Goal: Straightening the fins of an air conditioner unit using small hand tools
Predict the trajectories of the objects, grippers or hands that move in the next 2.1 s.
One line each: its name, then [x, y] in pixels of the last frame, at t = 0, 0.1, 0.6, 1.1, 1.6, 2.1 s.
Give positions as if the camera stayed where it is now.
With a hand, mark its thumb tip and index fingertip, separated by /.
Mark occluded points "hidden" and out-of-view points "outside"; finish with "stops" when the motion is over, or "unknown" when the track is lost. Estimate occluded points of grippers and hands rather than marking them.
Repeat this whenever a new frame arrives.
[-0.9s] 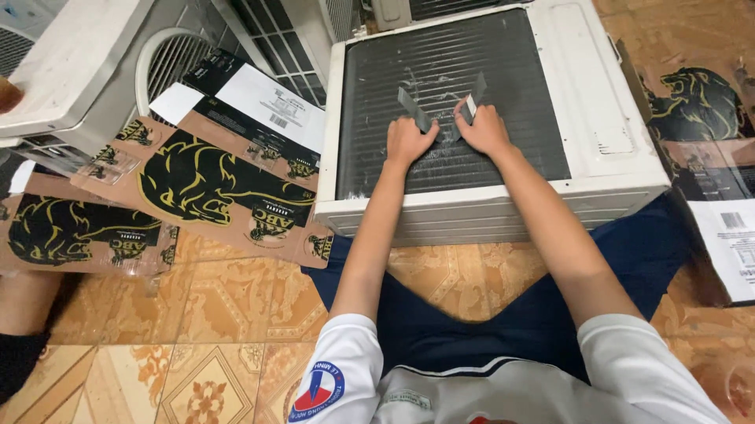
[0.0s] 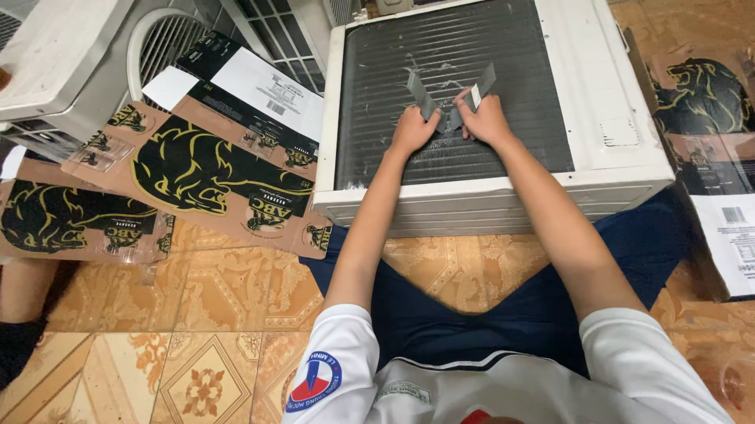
gray metal fin comb strip: [420, 94] [420, 94] [421, 95] [422, 96] [414, 99] [410, 110]
left hand: [437, 114]/[430, 121] [437, 114]/[431, 121] [438, 113]/[432, 122] [439, 113]/[432, 119] [440, 114]/[434, 88] [439, 120]/[436, 96]
right hand: [460, 104]/[458, 105] [462, 105]/[457, 105] [461, 104]/[456, 105] [461, 105]/[456, 102] [461, 103]/[467, 80] [461, 110]/[469, 88]

